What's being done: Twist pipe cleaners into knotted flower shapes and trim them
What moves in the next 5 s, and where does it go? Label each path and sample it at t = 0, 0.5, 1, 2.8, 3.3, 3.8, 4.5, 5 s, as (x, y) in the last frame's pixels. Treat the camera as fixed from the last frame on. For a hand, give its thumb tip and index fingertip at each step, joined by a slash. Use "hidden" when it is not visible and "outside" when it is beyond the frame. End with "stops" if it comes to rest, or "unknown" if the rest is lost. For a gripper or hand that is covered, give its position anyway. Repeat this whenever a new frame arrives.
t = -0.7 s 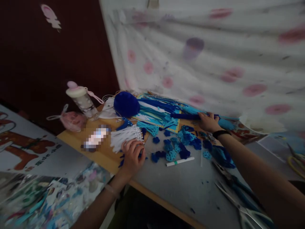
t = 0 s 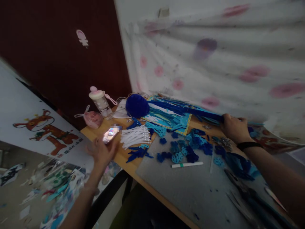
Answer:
bundle of dark blue pipe cleaners: (212, 116) (214, 115) (202, 119) (194, 172) (195, 173) (188, 174) (172, 159) (173, 163)
left hand: (114, 141)/(103, 134) (111, 142)/(101, 135) (132, 144)/(128, 137) (183, 158)/(180, 155) (186, 161)/(182, 158) (189, 161)/(183, 158) (163, 134)/(166, 138) (171, 136)/(173, 142)
right hand: (221, 120)/(222, 119) (227, 123)/(232, 125) (225, 131)/(229, 133) unknown

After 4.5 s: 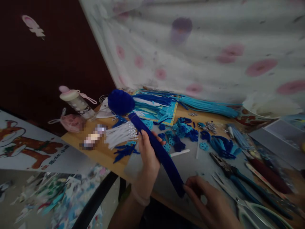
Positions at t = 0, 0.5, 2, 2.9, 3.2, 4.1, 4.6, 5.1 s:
bundle of dark blue pipe cleaners: (158, 151) (159, 155) (179, 155) (177, 152) (158, 159) (160, 127) (200, 105) (194, 112)
left hand: (143, 128)/(147, 132) (150, 129)/(156, 135) (137, 133)/(140, 135) (121, 143)/(120, 140) (168, 151)/(168, 148) (174, 107)/(171, 117) (210, 93)/(208, 95) (219, 184)/(205, 193)

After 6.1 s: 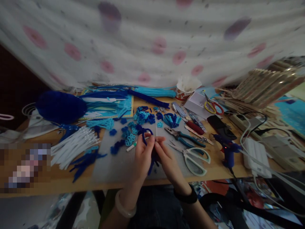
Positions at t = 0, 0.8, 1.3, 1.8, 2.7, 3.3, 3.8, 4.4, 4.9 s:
single dark blue pipe cleaner: (148, 137) (151, 147) (150, 148) (151, 148) (147, 141) (147, 148) (145, 154) (151, 142) (148, 143)
left hand: (155, 134)/(155, 137) (146, 134)/(151, 146) (139, 125)/(142, 131) (140, 124)/(143, 129) (136, 124)/(139, 128) (148, 128)/(146, 139) (139, 117)/(139, 127) (154, 135)/(154, 146) (153, 130)/(150, 138)
right hand: (154, 141)/(147, 139) (152, 146)/(150, 149) (154, 153)/(150, 164) (154, 152)/(146, 164) (155, 151)/(152, 162) (151, 159)/(153, 171) (151, 166)/(155, 178) (151, 158)/(147, 164) (151, 168)/(151, 161)

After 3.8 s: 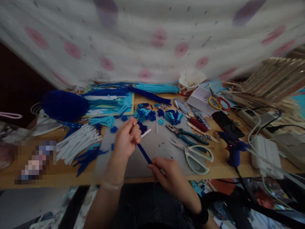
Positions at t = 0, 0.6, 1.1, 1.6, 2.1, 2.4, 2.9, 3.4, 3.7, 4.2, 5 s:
single dark blue pipe cleaner: (143, 151) (149, 140) (145, 140) (147, 138) (150, 146) (159, 153) (160, 155) (164, 146) (163, 146) (163, 145) (159, 156)
left hand: (136, 114)/(136, 124) (152, 132)/(152, 143) (150, 127)/(148, 136) (150, 125)/(152, 128) (157, 132)/(159, 145) (169, 148)/(164, 162) (169, 154)/(168, 168) (159, 151)/(164, 155) (159, 146)/(163, 154) (164, 146)/(165, 151) (166, 150)/(160, 157)
right hand: (149, 164)/(153, 175) (149, 156)/(145, 161) (148, 165)/(149, 159) (150, 153)/(149, 160) (162, 146)/(158, 137) (166, 153)/(157, 145) (167, 155)/(167, 153) (165, 140)/(174, 152) (162, 135)/(170, 149) (164, 139)/(169, 144) (164, 159)/(168, 164)

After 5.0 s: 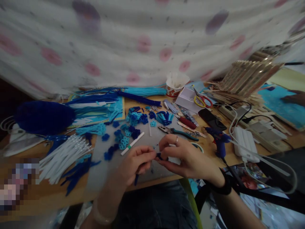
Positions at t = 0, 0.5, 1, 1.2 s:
single dark blue pipe cleaner: (154, 158) (154, 157) (154, 162) (157, 167)
left hand: (161, 152)/(155, 160) (162, 152)/(155, 158) (157, 159)/(157, 164) (160, 163)/(161, 170)
right hand: (160, 161)/(164, 166) (161, 153)/(158, 155) (163, 158)/(161, 160) (163, 167)/(163, 167)

